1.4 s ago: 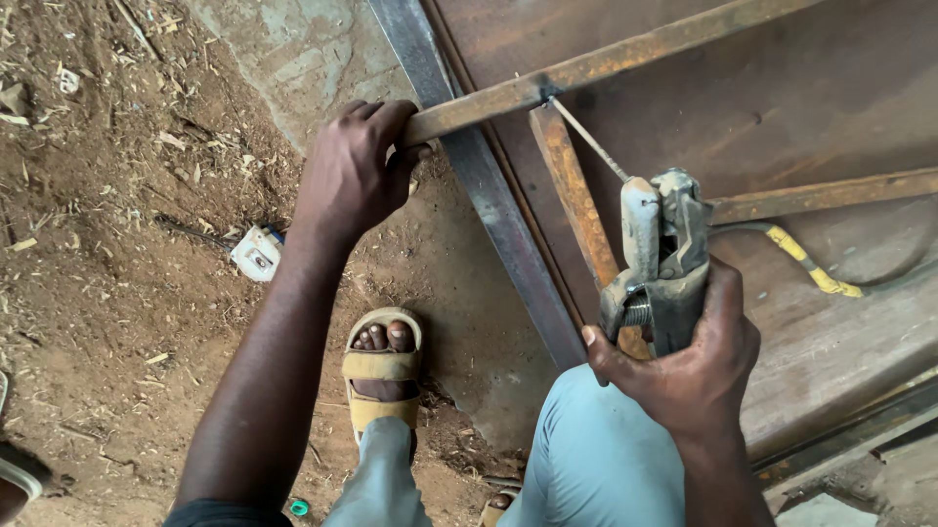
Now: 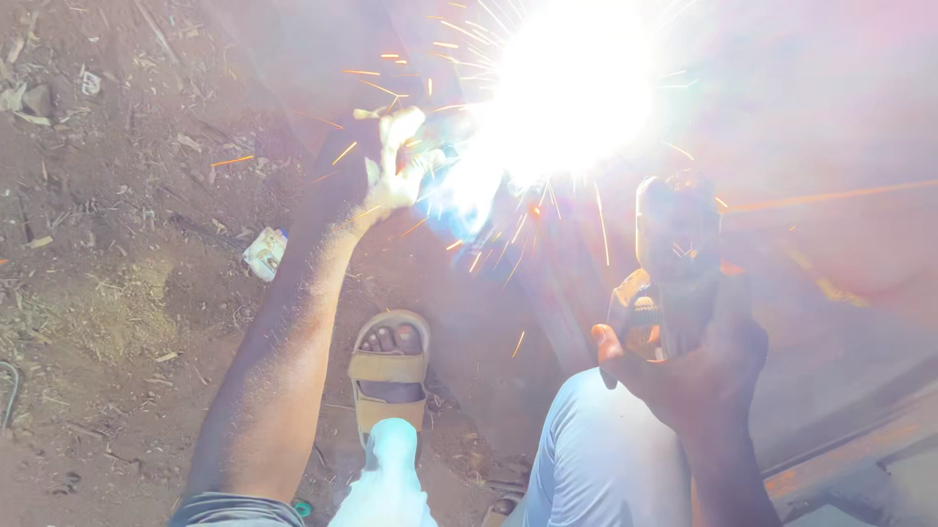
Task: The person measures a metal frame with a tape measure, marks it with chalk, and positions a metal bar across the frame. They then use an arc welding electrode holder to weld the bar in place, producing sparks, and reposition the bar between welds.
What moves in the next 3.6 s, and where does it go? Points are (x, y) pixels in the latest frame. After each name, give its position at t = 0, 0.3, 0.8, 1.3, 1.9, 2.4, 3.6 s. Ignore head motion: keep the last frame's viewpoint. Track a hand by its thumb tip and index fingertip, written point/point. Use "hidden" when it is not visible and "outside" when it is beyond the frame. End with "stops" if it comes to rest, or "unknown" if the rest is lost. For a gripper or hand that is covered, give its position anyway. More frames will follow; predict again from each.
welding electrode holder: (674, 271) (701, 276) (698, 278) (715, 285) (765, 296) (729, 300) outside
left hand: (418, 148)/(411, 109) (446, 153)/(440, 133) (445, 154)/(424, 115) (453, 162)/(440, 137) (457, 159)/(445, 129) (477, 176)/(463, 144) (319, 336)/(223, 314)
right hand: (604, 330)/(687, 273) (614, 333)/(707, 276) (620, 341)/(705, 280) (626, 343)/(728, 280) (657, 352)/(757, 302) (650, 359)/(752, 290) outside

